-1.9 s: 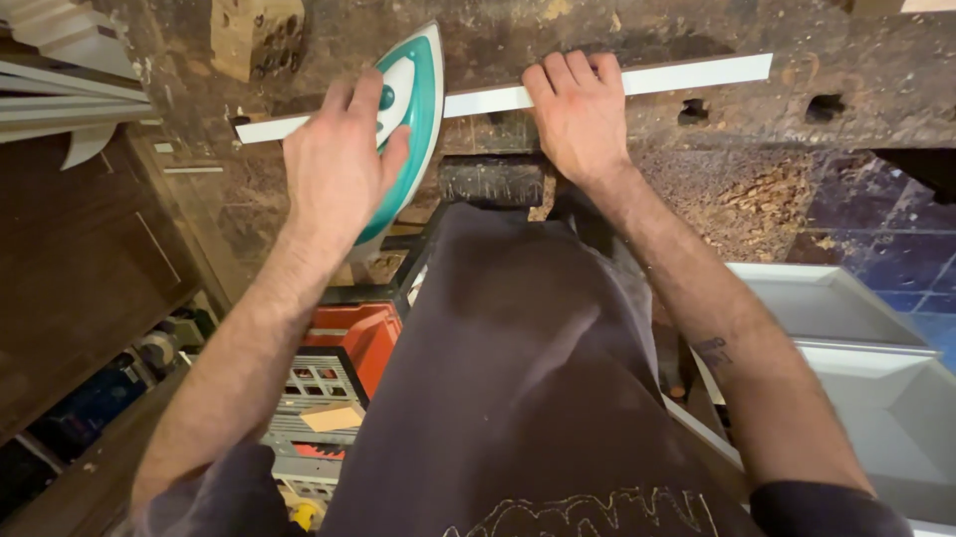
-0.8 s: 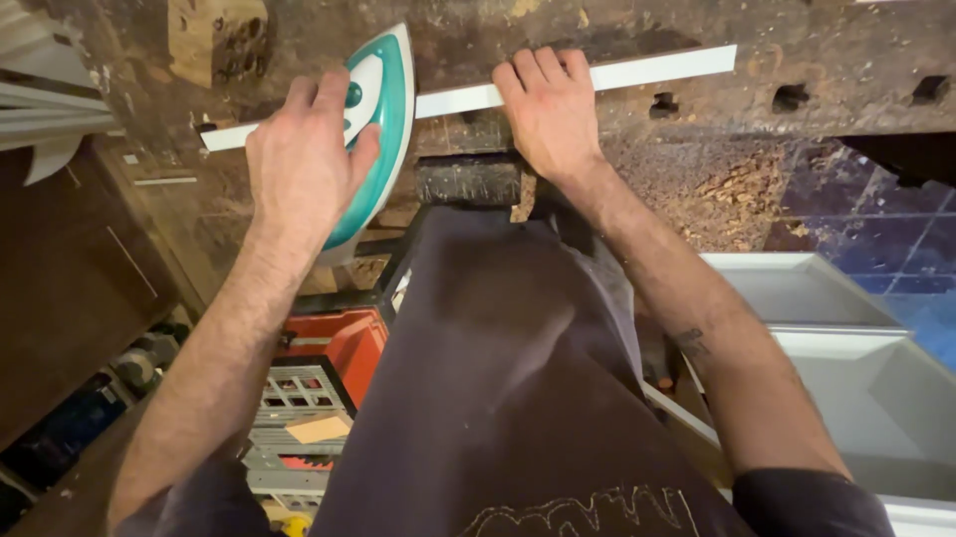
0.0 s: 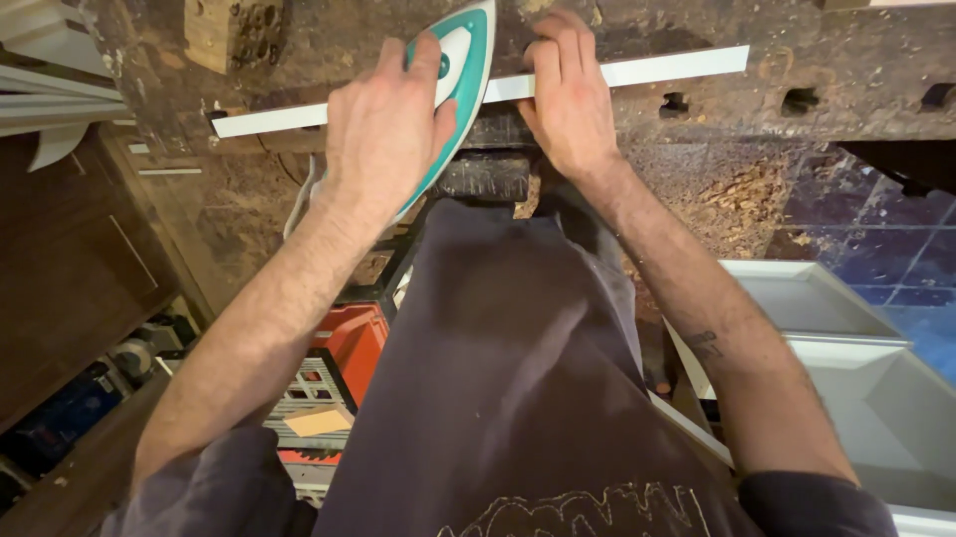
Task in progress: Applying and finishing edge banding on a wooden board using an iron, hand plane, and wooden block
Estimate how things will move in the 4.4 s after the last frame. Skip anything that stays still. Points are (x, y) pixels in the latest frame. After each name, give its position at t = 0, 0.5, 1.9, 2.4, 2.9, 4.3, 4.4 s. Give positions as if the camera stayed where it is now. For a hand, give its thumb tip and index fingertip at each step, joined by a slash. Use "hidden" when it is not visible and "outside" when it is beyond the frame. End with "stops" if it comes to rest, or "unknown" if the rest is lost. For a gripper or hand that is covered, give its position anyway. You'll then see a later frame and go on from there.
teal and white clothes iron: (430, 97) (429, 96) (328, 119) hidden hidden (14, 75) (14, 75)
wooden block with drilled holes: (233, 31) (233, 31) (233, 31) (233, 31) (233, 31) (332, 118) (429, 102)
left hand: (456, 101)/(425, 35) (454, 93)/(429, 23) (327, 142)/(286, 89) unknown
right hand: (534, 93)/(535, 61) (522, 94)/(532, 69) (505, 94)/(521, 77) (482, 105)/(490, 73) (481, 101)/(482, 62) (579, 96)/(624, 70) (581, 76)/(604, 58)

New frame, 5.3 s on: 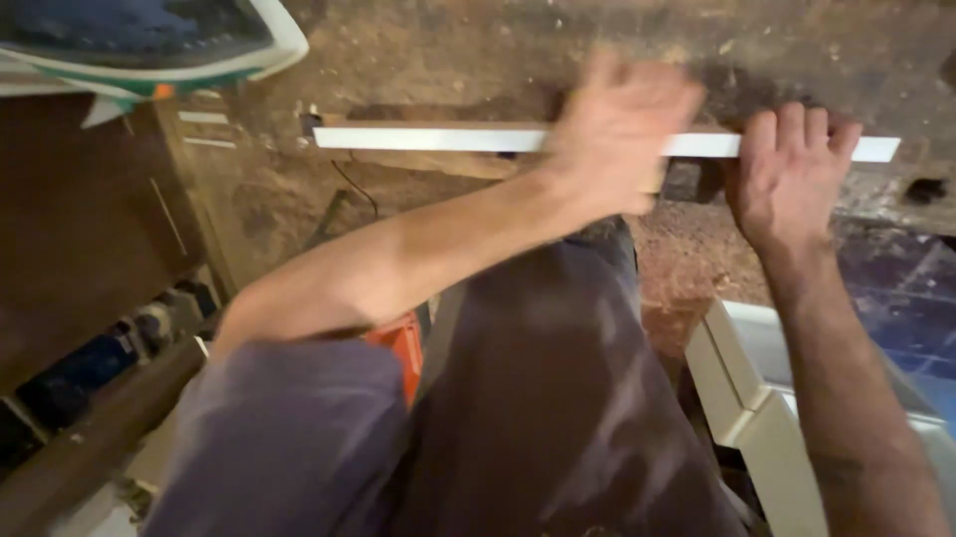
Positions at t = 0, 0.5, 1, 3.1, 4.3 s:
wooden board with white edge banding: (605, 143) (567, 146) (566, 161) (525, 357) (608, 247)
wooden block with drilled holes: (635, 157) (371, 72) (435, 54) stops
left hand: (653, 179)/(680, 76) (396, 125)/(347, 45) (479, 203)/(459, 118) outside/(502, 465) outside/(494, 445)
right hand: (765, 153)/(766, 145) (732, 185)/(734, 167) (731, 181)/(727, 133) outside (904, 496)/outside

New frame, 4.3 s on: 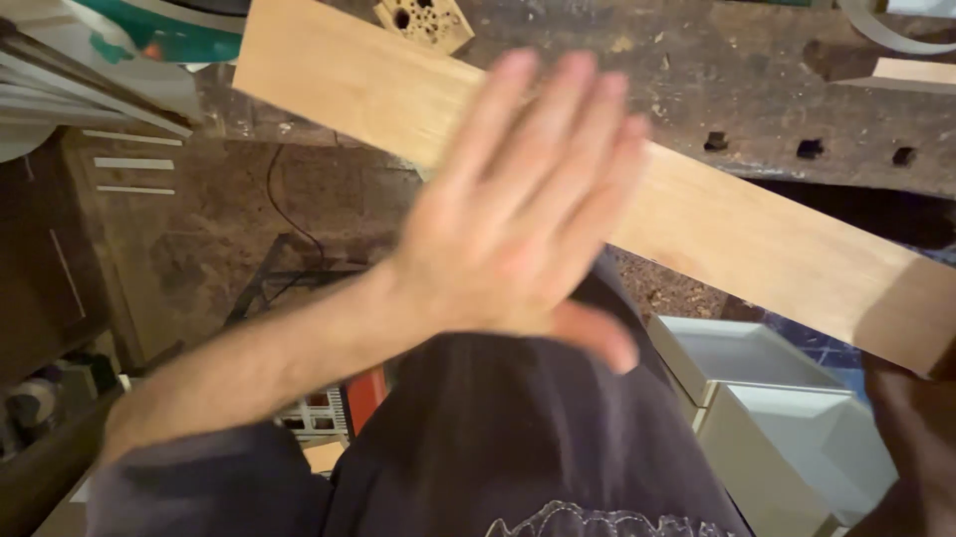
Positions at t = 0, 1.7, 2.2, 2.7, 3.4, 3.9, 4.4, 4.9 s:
teal and white clothes iron: (157, 27) (157, 27) (157, 27) (157, 27) (157, 27) (157, 27) outside outside
wooden board with white edge banding: (597, 186) (588, 254) (703, 338) (669, 241) (511, 110) (509, 104) (518, 110) (541, 108)
left hand: (642, 376)/(635, 128) (458, 333)/(448, 179) unknown
right hand: (882, 306)/(955, 257) outside outside outside (748, 80)/(751, 103) (734, 82)/(735, 94) (717, 107)/(736, 80) (733, 109)/(752, 82)

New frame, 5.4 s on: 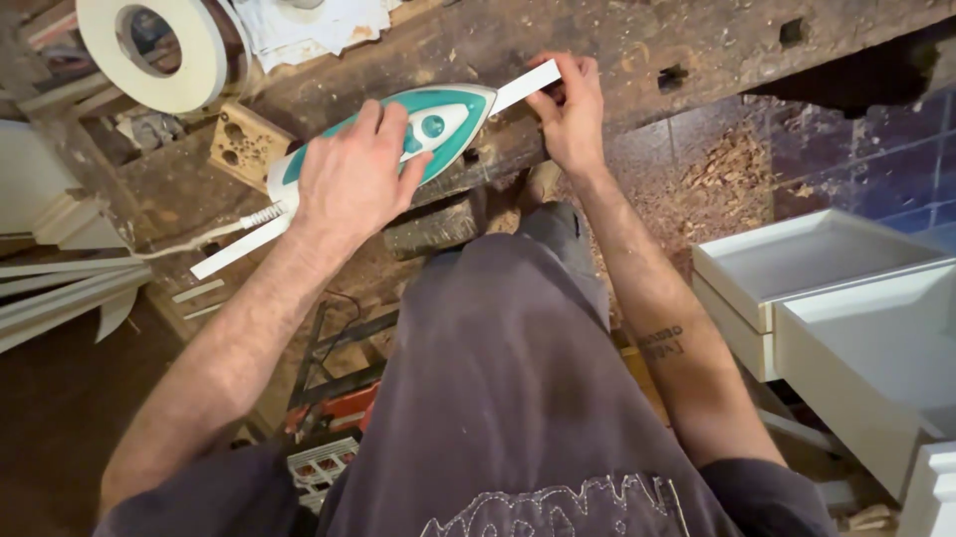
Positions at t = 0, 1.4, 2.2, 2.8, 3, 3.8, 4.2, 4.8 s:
teal and white clothes iron: (382, 149) (392, 143) (357, 152) (20, 254) (68, 232) (101, 221) stops
wooden block with drilled holes: (249, 145) (249, 145) (249, 145) (249, 145) (249, 145) (249, 145) (253, 134) (382, 146)
left hand: (428, 153)/(393, 120) (442, 142)/(402, 117) (395, 158)/(353, 125) outside (17, 242)/outside (15, 346)/outside (272, 171)/(175, 124) (392, 182)/(357, 100)
right hand: (531, 96)/(533, 66) (532, 90)/(538, 64) (521, 97)/(529, 67) (549, 99)/(533, 61) (446, 160)/(415, 118) (541, 112)/(548, 69) (513, 100)/(507, 60) (531, 72)/(522, 53)

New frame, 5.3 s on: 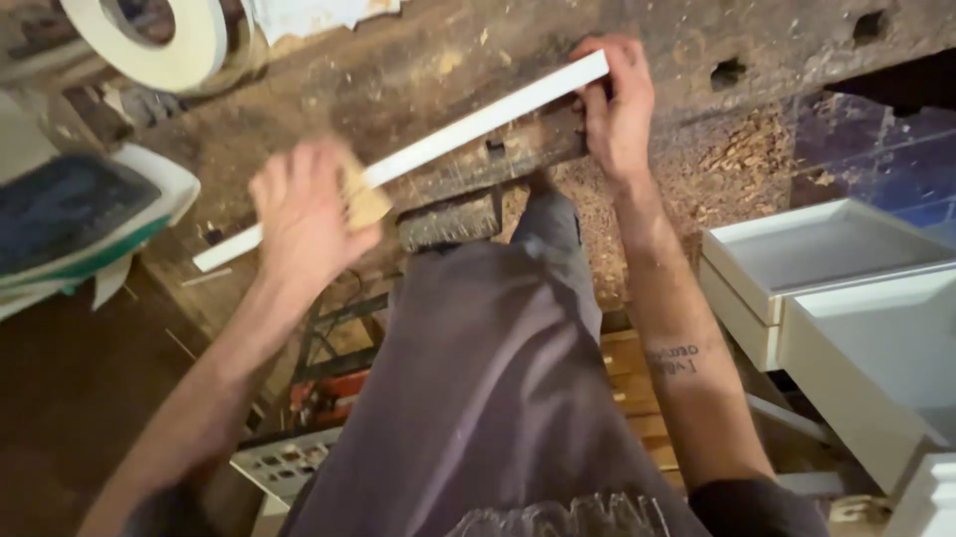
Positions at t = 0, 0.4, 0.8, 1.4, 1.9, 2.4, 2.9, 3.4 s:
wooden board with white edge banding: (406, 160) (400, 164) (383, 173) (368, 178) (344, 191) outside outside outside
wooden block with drilled holes: (347, 191) (597, 72) (294, 231) (256, 108) stops
left hand: (371, 219)/(342, 150) (596, 115)/outside (299, 269)/(261, 230) (210, 124)/(205, 104) (352, 197)/(335, 177) (361, 18)/outside outside outside
right hand: (590, 79)/(579, 55) (613, 60)/(603, 42) (569, 87)/(562, 70) (577, 108)/(605, 51) (590, 139)/(618, 86) (770, 173)/(795, 145) outside outside

